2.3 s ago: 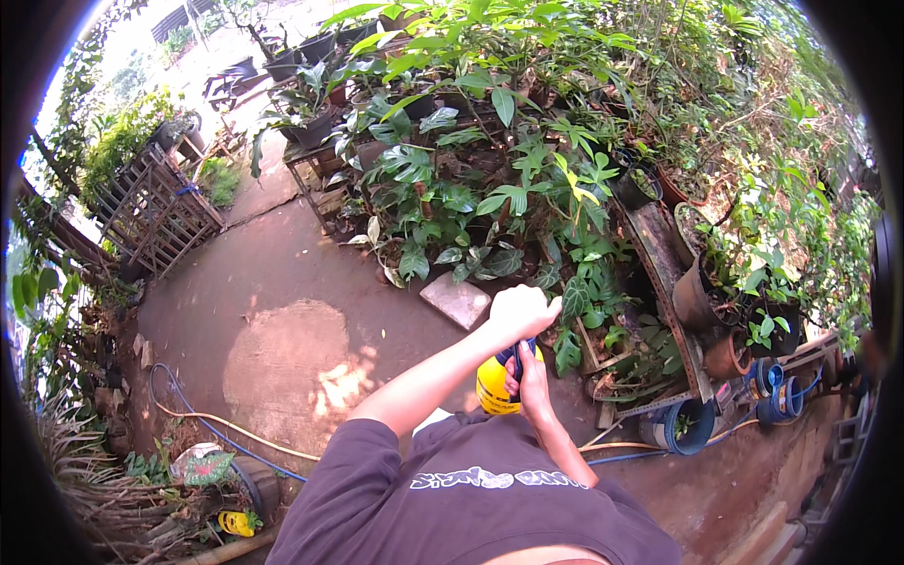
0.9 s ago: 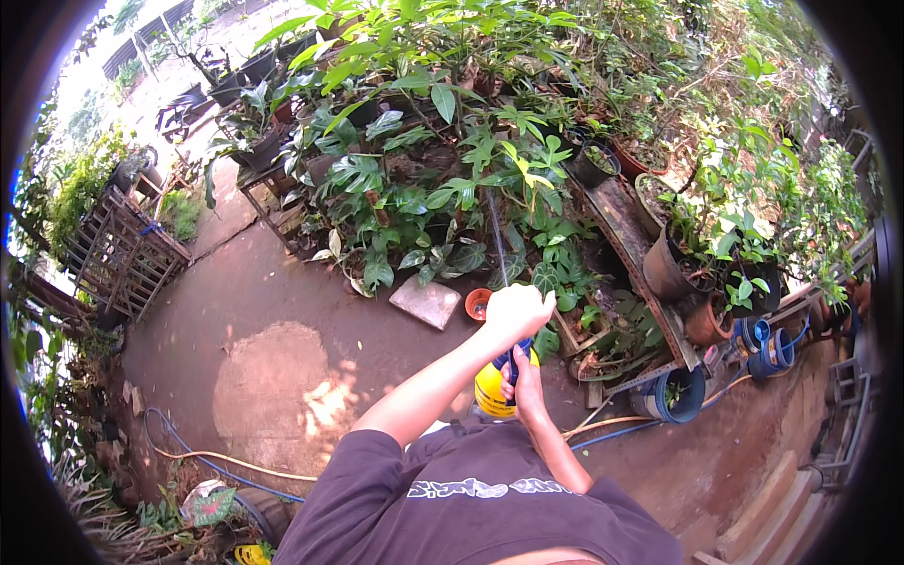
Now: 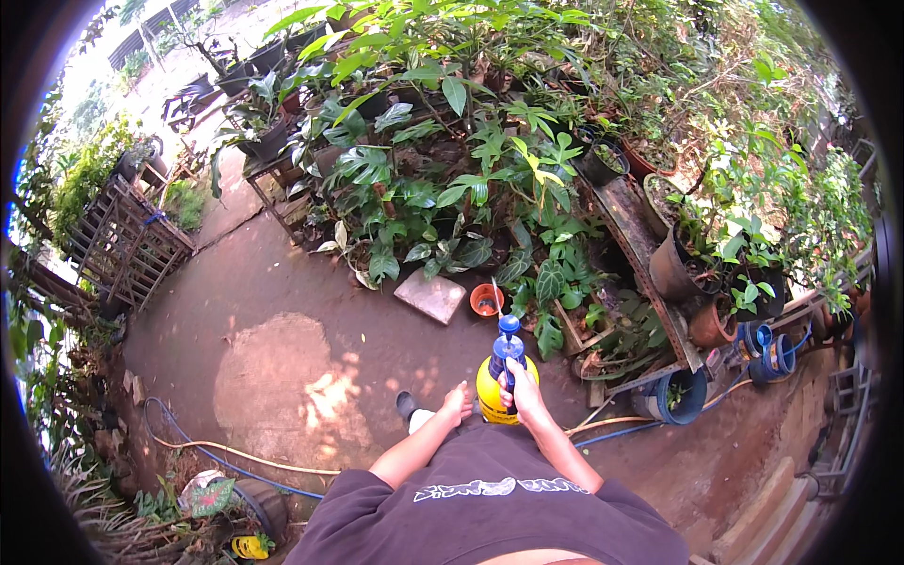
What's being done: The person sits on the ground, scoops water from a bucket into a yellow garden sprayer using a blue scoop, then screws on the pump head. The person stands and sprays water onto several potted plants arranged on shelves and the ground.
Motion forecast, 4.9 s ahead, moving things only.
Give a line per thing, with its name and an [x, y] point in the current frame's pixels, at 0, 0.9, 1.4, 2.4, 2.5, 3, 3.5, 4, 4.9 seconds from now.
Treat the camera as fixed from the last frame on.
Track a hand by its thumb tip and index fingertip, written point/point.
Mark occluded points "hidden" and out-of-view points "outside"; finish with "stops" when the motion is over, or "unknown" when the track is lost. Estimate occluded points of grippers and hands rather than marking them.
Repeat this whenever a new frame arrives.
yellow garden sprayer with blue pump head: [504, 381] [487, 381] [482, 353] [501, 297] [499, 292] [503, 286] [551, 281] [583, 293] [581, 304]
left hand: [465, 381]/[471, 393] [470, 378]/[482, 387] [442, 346]/[479, 342] [475, 285]/[501, 294] [476, 281]/[502, 291] [480, 279]/[507, 293] [520, 268]/[543, 276] [544, 282]/[570, 291] [541, 297]/[567, 305]
right hand: [512, 358]/[503, 382] [493, 363]/[489, 392] [509, 357]/[495, 387] [510, 295]/[490, 333] [504, 288]/[485, 326] [505, 280]/[490, 315] [564, 281]/[550, 318] [610, 286]/[594, 325] [603, 297]/[595, 333]

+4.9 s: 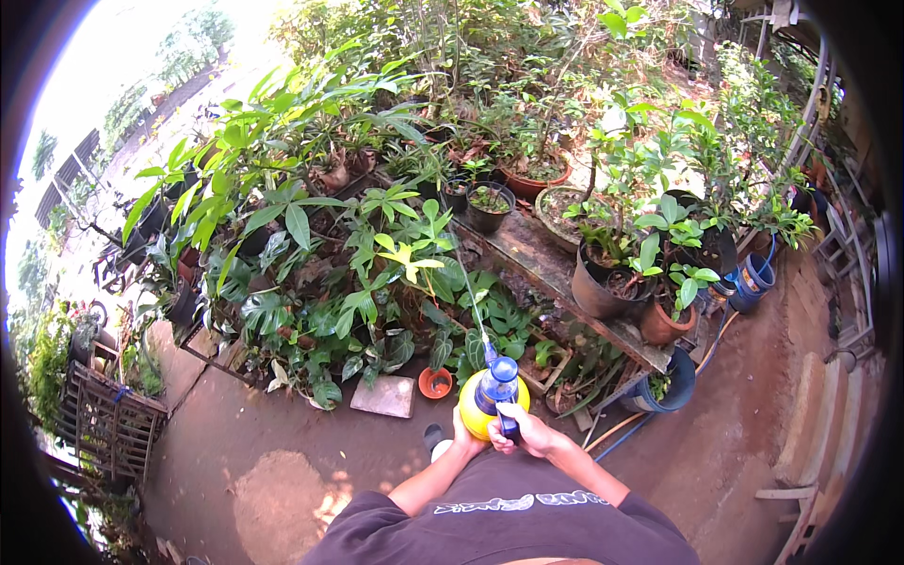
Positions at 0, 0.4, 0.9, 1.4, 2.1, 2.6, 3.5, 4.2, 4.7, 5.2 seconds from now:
yellow garden sprayer with blue pump head: [493, 400] [487, 401] [479, 396] [483, 396] [514, 403] [498, 403] [497, 406] [499, 405] [493, 403] [486, 399]
left hand: [458, 398]/[490, 390] [454, 403]/[484, 391] [444, 395]/[475, 384] [451, 391]/[480, 383] [482, 391]/[513, 395] [468, 396]/[499, 393] [464, 401]/[495, 398] stops
right hand: [500, 403]/[506, 440] [493, 406]/[502, 445] [484, 409]/[494, 445] [493, 407]/[494, 447] [523, 411]/[514, 444] [506, 409]/[502, 447] [503, 410]/[499, 447] [506, 406]/[504, 444] [499, 407]/[501, 445] [493, 403]/[497, 442]

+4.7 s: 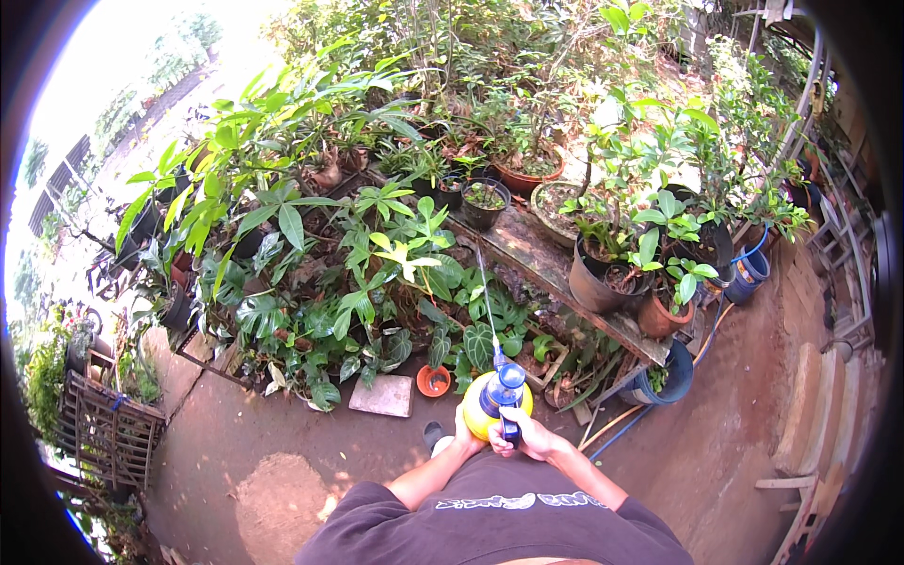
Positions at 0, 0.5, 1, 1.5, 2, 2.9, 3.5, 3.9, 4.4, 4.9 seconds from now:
yellow garden sprayer with blue pump head: [496, 401] [490, 398] [486, 393] [486, 388] [493, 384] [522, 382] [538, 389] [541, 395] [531, 382] [477, 381]
right hand: [503, 406]/[506, 444] [496, 402]/[502, 440] [493, 404]/[499, 440] [493, 404]/[503, 438] [502, 396]/[506, 433] [537, 392]/[519, 418] [564, 391]/[547, 404] [566, 397]/[549, 410] [551, 387]/[533, 408] [481, 378]/[483, 406]

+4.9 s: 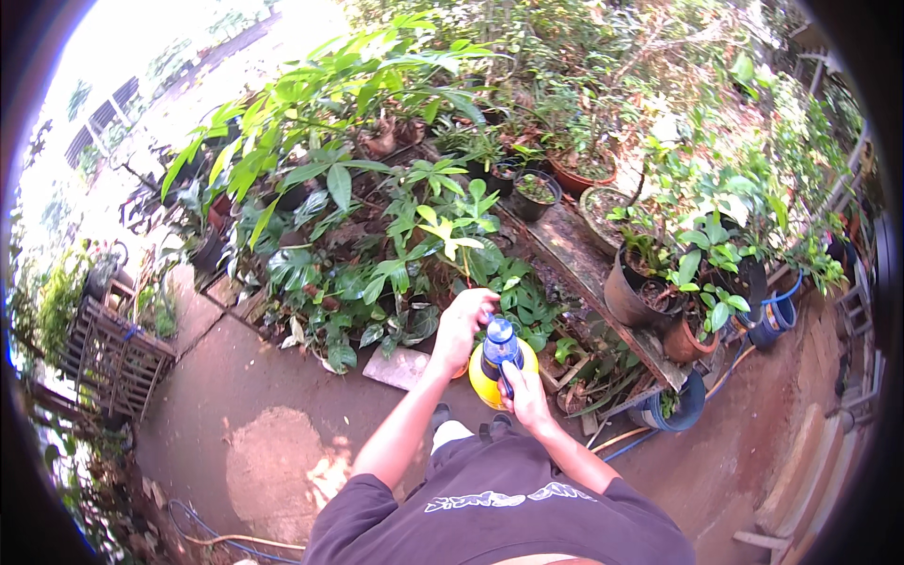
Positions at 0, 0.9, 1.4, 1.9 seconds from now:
yellow garden sprayer with blue pump head: [501, 367] [411, 367] [300, 395] [243, 406]
left hand: [481, 302]/[494, 300] [398, 317]/[395, 337] [275, 331]/[281, 349] [203, 329]/[209, 343]
right hand: [506, 365]/[502, 394] [399, 384]/[416, 396] [298, 395]/[307, 400] [263, 406]/[272, 413]

